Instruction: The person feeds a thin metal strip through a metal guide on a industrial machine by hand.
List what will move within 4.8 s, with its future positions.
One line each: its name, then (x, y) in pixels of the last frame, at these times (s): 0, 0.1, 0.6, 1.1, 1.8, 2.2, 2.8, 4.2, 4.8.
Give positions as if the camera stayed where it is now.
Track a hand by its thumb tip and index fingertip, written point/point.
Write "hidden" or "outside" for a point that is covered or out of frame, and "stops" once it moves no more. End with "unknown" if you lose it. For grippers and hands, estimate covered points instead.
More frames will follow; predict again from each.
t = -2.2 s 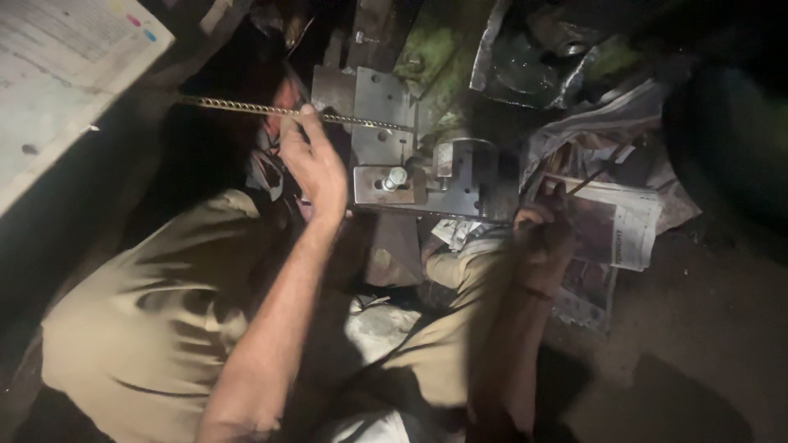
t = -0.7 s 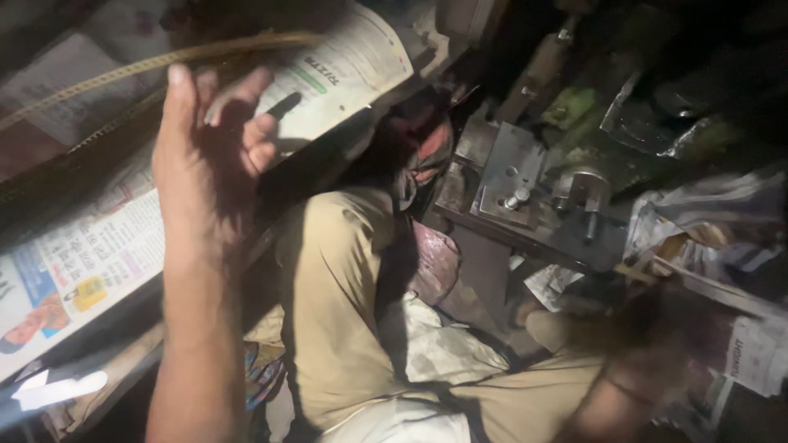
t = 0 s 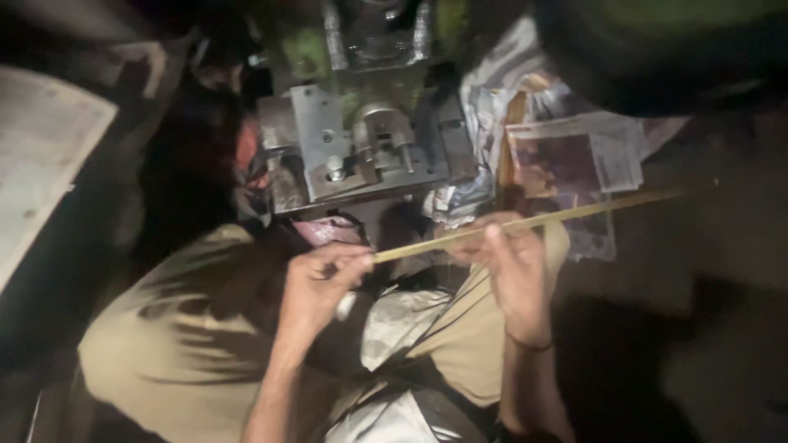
plain flat brass strip: (532, 223) (568, 210) (549, 170) (553, 164) (521, 103) (513, 96) (522, 105) (500, 108) (506, 109)
left hand: (366, 262)/(369, 253) (329, 237)/(333, 231) (318, 221)/(317, 216) (317, 217)/(316, 211) (296, 190)/(296, 183) (299, 130)/(300, 128) (302, 129)/(303, 123) (296, 136)/(300, 128) (298, 138)/(303, 133)
right hand: (501, 224)/(490, 218) (547, 205)/(534, 197) (516, 148)/(498, 144) (525, 146)/(508, 147) (501, 90)/(481, 101) (499, 94)/(481, 102) (505, 117)/(476, 111) (475, 109)/(475, 119) (489, 113)/(480, 114)

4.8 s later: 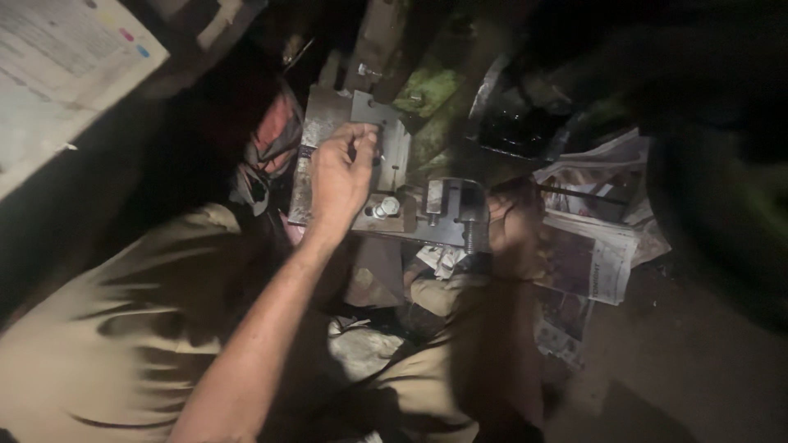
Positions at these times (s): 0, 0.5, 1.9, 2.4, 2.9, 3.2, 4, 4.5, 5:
plain flat brass strip: (539, 187) (544, 188) (538, 190) (537, 186) (534, 186) (530, 184) (532, 183) (522, 184) (524, 184)
left hand: (369, 136)/(373, 132) (370, 136)/(373, 132) (367, 137)/(369, 132) (364, 137)/(368, 131) (366, 135)/(370, 129) (365, 136)/(368, 130) (367, 136)/(370, 131) (394, 152)/(386, 168) (393, 152)/(389, 164)
right hand: (522, 183)/(515, 181) (537, 178)/(525, 167) (511, 187)/(513, 177) (527, 179)/(510, 167) (507, 185)/(510, 176) (497, 191)/(510, 179) (504, 184)/(514, 176) (511, 180)/(512, 174) (496, 194)/(497, 195)

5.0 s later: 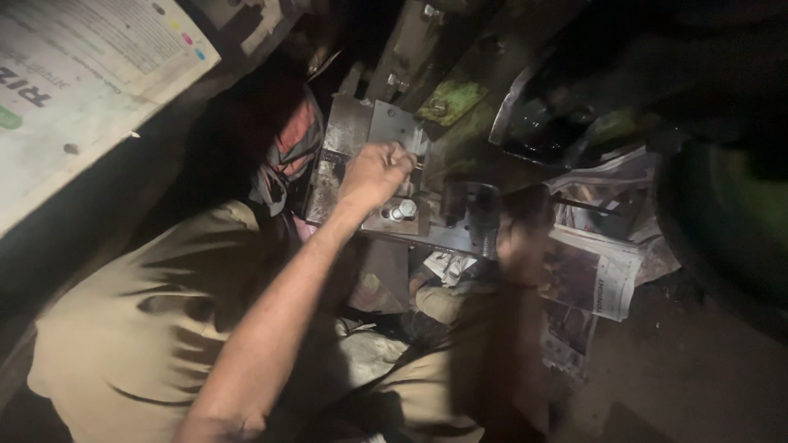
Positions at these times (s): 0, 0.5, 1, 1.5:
right hand: (505, 203)/(506, 204) (551, 187)/(545, 195) (550, 195)/(536, 194) (553, 184)/(536, 177)

